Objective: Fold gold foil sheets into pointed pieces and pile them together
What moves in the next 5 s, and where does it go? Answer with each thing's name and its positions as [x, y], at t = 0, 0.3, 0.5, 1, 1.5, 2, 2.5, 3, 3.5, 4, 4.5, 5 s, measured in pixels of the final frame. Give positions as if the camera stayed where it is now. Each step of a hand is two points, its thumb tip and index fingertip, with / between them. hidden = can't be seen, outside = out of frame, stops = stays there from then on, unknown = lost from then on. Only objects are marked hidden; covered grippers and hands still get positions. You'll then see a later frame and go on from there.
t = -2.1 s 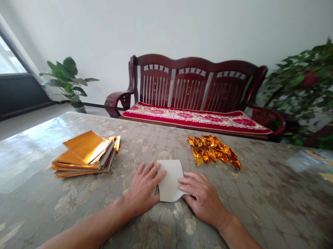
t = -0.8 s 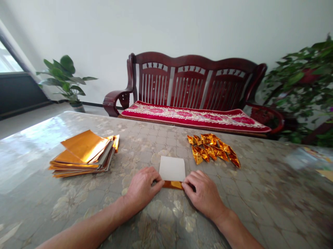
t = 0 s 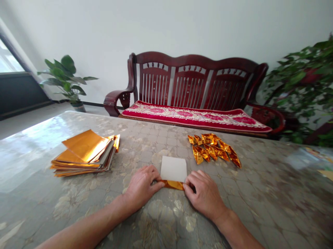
left hand: [164, 182]/[160, 185] [162, 181]/[158, 185] [161, 182]/[158, 185] [161, 182]/[158, 185] [161, 182]/[158, 185] [162, 180]/[158, 185] [163, 179]/[157, 184] [163, 182]/[161, 181] [163, 178]/[158, 184] [162, 179]/[159, 183] [170, 191]/[172, 189] [161, 195]/[165, 193]
right hand: [186, 183]/[189, 189] [187, 183]/[190, 188] [187, 183]/[189, 189] [187, 183]/[190, 188] [187, 183]/[190, 188] [187, 183]/[190, 188] [188, 182]/[190, 188] [187, 182]/[190, 188] [188, 182]/[190, 188] [188, 181]/[190, 187] [180, 187]/[175, 184] [187, 190]/[181, 192]

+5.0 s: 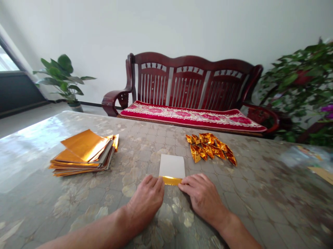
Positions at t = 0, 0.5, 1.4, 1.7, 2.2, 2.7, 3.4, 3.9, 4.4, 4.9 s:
gold foil sheet with white backing: [172, 170] [172, 169] [175, 186] [176, 203] [174, 198] [173, 194] [172, 194] [172, 185] [169, 171] [170, 169]
left hand: [159, 192]/[164, 191] [163, 183]/[163, 182] [173, 172]/[168, 181] [169, 176]/[166, 182] [165, 178]/[164, 181] [163, 179]/[161, 184] [163, 185]/[162, 185] [173, 200]/[178, 201] [175, 198]/[171, 185] [166, 179]/[163, 183]
right hand: [185, 187]/[179, 190] [181, 182]/[181, 185] [183, 173]/[180, 170] [180, 176]/[177, 172] [183, 179]/[179, 181] [181, 180]/[180, 184] [182, 182]/[179, 184] [186, 180]/[179, 177] [179, 185]/[170, 178] [185, 177]/[181, 176]

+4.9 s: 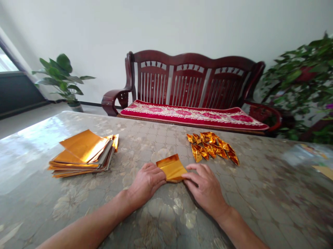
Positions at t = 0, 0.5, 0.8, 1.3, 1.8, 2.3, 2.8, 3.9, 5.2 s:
left hand: [167, 180]/[164, 184] [168, 179]/[166, 183] [167, 175]/[162, 179] [167, 173]/[160, 179] [167, 174]/[159, 179] [167, 176]/[159, 179] [167, 176]/[166, 172] [162, 192]/[167, 187] [159, 170]/[155, 165]
right hand: [186, 178]/[182, 176] [180, 181]/[179, 182] [181, 177]/[183, 182] [183, 177]/[183, 181] [184, 177]/[184, 182] [184, 177]/[182, 179] [184, 177]/[183, 177] [188, 186]/[182, 187] [185, 182]/[179, 183]

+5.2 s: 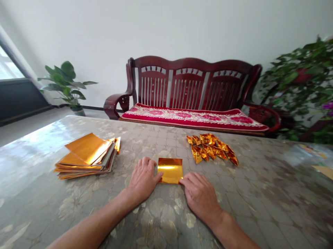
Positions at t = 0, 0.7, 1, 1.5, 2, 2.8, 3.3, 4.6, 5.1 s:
gold foil sheet with white backing: [170, 171] [173, 176] [181, 177] [178, 172] [181, 178] [176, 174] stops
left hand: [160, 172]/[156, 167] [160, 177]/[163, 164] [167, 180]/[174, 169] [174, 194]/[186, 184] [170, 184]/[176, 181] [170, 180]/[170, 179] [169, 180]/[168, 182] [165, 173]/[165, 175] [165, 174]/[164, 172]
right hand: [186, 183]/[180, 184] [185, 181]/[179, 181] [180, 184]/[177, 185] [180, 189]/[172, 182] [186, 180]/[179, 178] [178, 189]/[178, 177] [183, 184]/[179, 183] [184, 177]/[184, 181] [183, 177]/[183, 179]

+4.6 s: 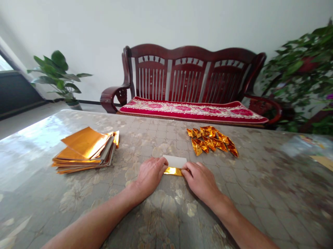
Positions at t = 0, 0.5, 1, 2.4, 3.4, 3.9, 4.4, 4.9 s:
left hand: [165, 165]/[166, 168] [165, 166]/[165, 165] [165, 168]/[164, 167] [167, 173]/[166, 173] [163, 182]/[168, 171] [161, 178]/[166, 172] [165, 170]/[168, 166] [165, 172]/[172, 161]
right hand: [184, 169]/[184, 173] [184, 169]/[183, 171] [184, 168]/[182, 169] [182, 169]/[183, 170] [184, 177]/[177, 174] [194, 176]/[182, 175] [182, 180]/[172, 180] [180, 179]/[171, 179]

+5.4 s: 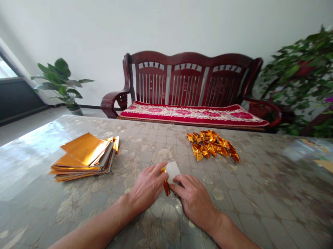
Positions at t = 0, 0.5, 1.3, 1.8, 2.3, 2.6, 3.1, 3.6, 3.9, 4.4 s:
gold foil sheet with white backing: [171, 178] [169, 180] [176, 183] [178, 183] [175, 183] stops
left hand: [163, 180]/[166, 181] [162, 188]/[164, 186] [167, 194]/[174, 187] [163, 194]/[173, 188] [165, 193]/[173, 189] [165, 192]/[173, 187] [168, 192]/[174, 187] [170, 190]/[174, 187] [169, 186]/[171, 188] [170, 187]/[174, 185]
right hand: [177, 190]/[169, 188] [175, 191]/[169, 189] [184, 178]/[183, 173] [187, 172]/[184, 162] [182, 175]/[177, 167] [179, 178]/[174, 166] [178, 177]/[172, 170] [178, 179]/[171, 172] stops

